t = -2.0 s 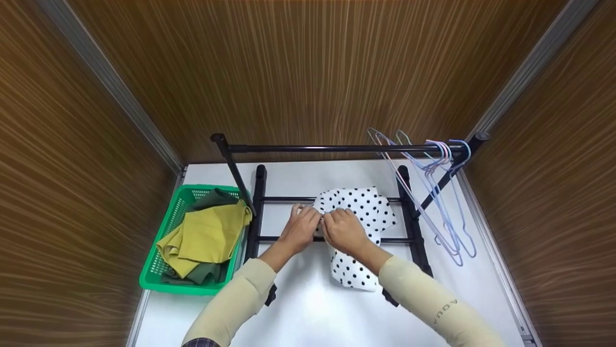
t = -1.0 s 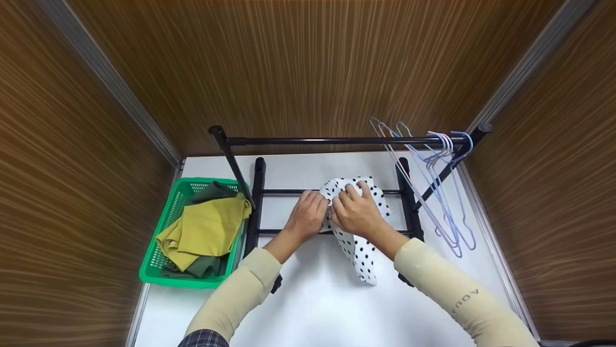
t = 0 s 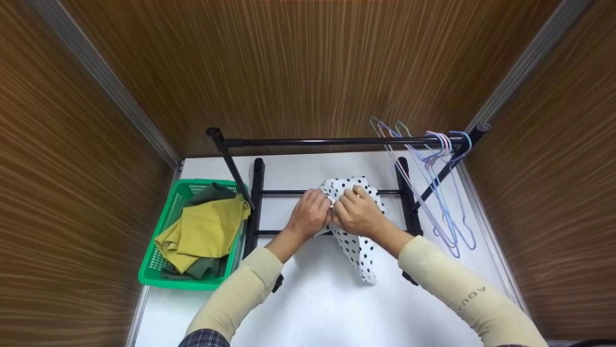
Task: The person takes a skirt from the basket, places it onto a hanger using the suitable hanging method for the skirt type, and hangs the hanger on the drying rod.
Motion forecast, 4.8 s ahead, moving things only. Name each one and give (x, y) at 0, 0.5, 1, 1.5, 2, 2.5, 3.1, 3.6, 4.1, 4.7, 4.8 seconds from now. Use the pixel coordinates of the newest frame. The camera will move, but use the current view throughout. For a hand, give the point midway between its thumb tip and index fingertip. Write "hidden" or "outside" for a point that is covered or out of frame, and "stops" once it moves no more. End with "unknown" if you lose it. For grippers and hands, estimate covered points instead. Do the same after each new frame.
white skirt with black polka dots: (353, 233) (352, 233) (345, 226) (344, 224) (343, 226) (344, 224) (346, 226) stops
left hand: (332, 202) (330, 201) (326, 198) (327, 199) (337, 200) (326, 195) (329, 196) (321, 200) stops
right hand: (342, 206) (347, 206) (351, 204) (356, 198) (348, 200) stops

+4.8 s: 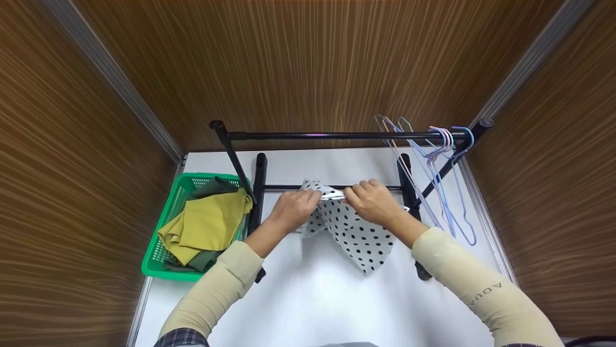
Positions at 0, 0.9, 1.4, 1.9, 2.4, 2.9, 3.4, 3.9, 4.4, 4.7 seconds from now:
white skirt with black polka dots: (348, 225) (355, 224) (356, 223) (358, 228) (351, 236) (349, 237) (347, 238) stops
left hand: (323, 195) (322, 199) (325, 201) (333, 205) (338, 201) (336, 197) (339, 200) stops

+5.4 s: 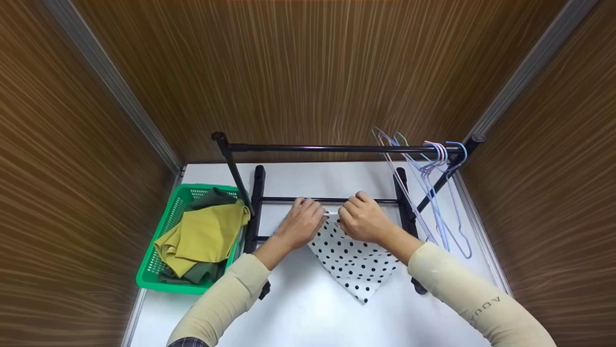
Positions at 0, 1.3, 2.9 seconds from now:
left hand: (330, 213) (319, 212) (289, 213)
right hand: (349, 213) (346, 206) (363, 202)

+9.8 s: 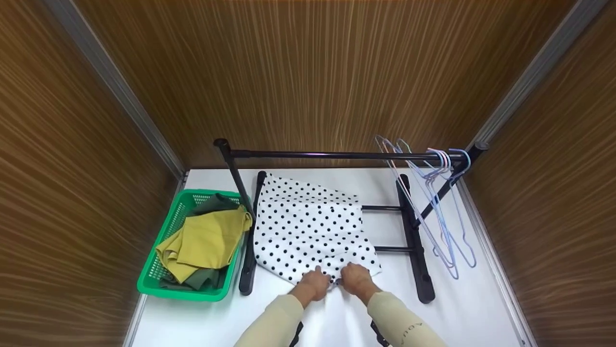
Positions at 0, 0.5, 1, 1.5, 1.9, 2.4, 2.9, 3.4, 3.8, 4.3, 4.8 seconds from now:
white skirt with black polka dots: (312, 233) (312, 233) (311, 232) (311, 231) (310, 229) (309, 227) (308, 214) (309, 222) (311, 243) (311, 249) (311, 249)
right hand: (348, 278) (343, 280) (343, 276) (358, 270) (353, 262) (356, 256) (361, 234) (361, 248) (364, 282) (368, 271) (380, 231)

